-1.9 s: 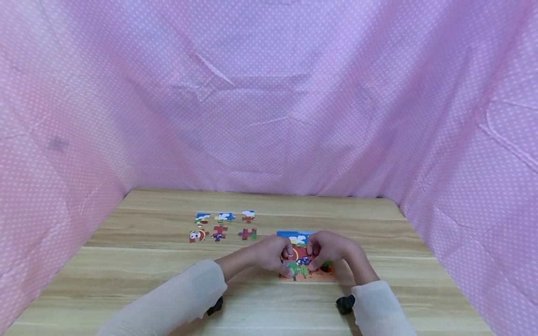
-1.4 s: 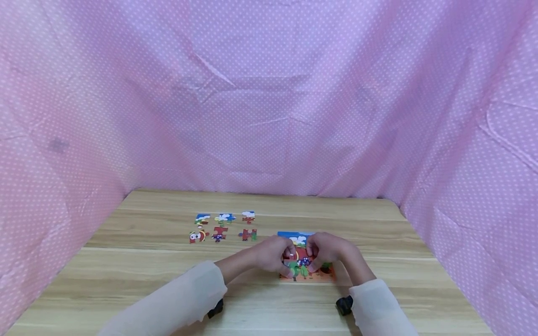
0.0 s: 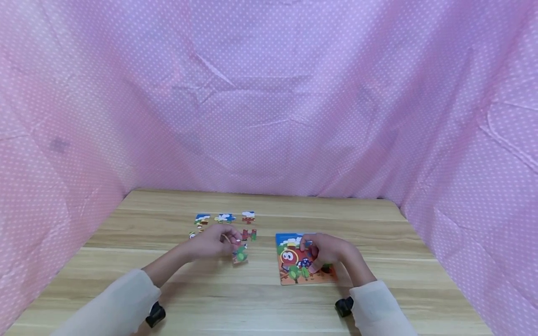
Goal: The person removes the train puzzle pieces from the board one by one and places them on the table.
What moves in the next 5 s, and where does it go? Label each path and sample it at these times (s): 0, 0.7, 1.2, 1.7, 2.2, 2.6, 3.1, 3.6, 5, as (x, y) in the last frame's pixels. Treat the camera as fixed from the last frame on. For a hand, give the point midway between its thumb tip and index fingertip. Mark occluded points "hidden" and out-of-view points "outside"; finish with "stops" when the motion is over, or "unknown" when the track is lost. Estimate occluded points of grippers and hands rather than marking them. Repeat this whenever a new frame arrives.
puzzle corner piece with red train front and green cactus: (240, 253) (205, 256) (192, 261) stops
left hand: (234, 248) (199, 249) (187, 255) (189, 256) (189, 255) (204, 246) (248, 248) (283, 269) unknown
right hand: (304, 264) (302, 263) (302, 262) (301, 261) (301, 261) (300, 260) (301, 261) (301, 261) (319, 267)

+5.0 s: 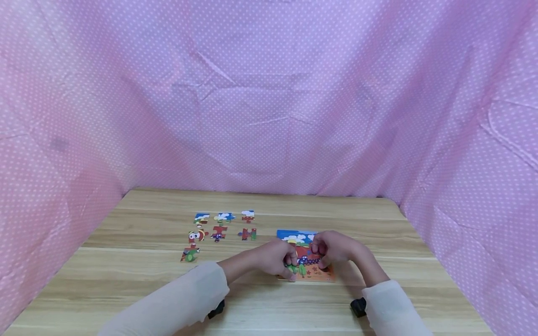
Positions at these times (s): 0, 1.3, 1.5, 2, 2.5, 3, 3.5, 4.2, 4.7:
puzzle edge piece with small cactus, purple wheels and orange sand: (305, 270) (305, 269) (304, 268) (303, 265) (286, 257) (250, 254) (221, 253) (215, 255) (214, 254)

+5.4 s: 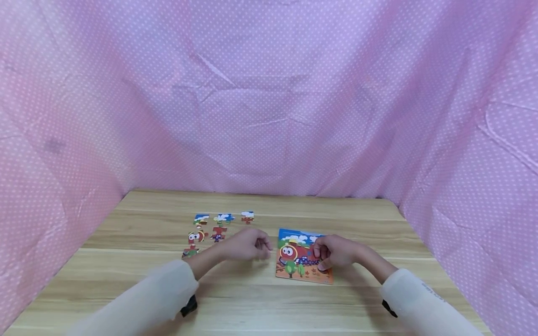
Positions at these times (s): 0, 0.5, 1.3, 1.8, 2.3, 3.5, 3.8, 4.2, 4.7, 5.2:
puzzle corner piece with dark green cactus on orange sand: (324, 273) (324, 273) (324, 273) (322, 270) (322, 268) (324, 264) (323, 261) (310, 256) (276, 252) (248, 252)
left hand: (266, 258) (305, 271) (312, 274) (312, 273) (312, 272) (314, 266) (314, 263) (300, 257) (266, 254) (238, 253)
right hand: (317, 265) (317, 265) (320, 262) (321, 258) (323, 257) (325, 257) (326, 258) (324, 258) (319, 254) (318, 254)

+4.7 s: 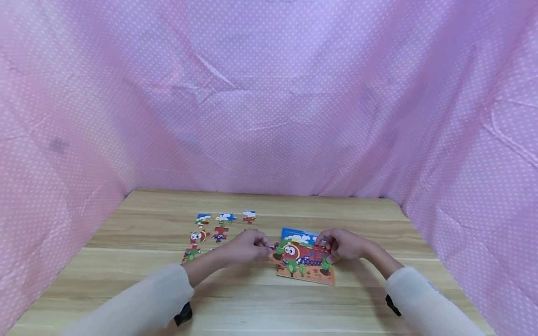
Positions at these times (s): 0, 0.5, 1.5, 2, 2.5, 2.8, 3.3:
puzzle corner piece with dark green cactus on orange sand: (277, 253) (249, 254) stops
left hand: (268, 255) (240, 254) stops

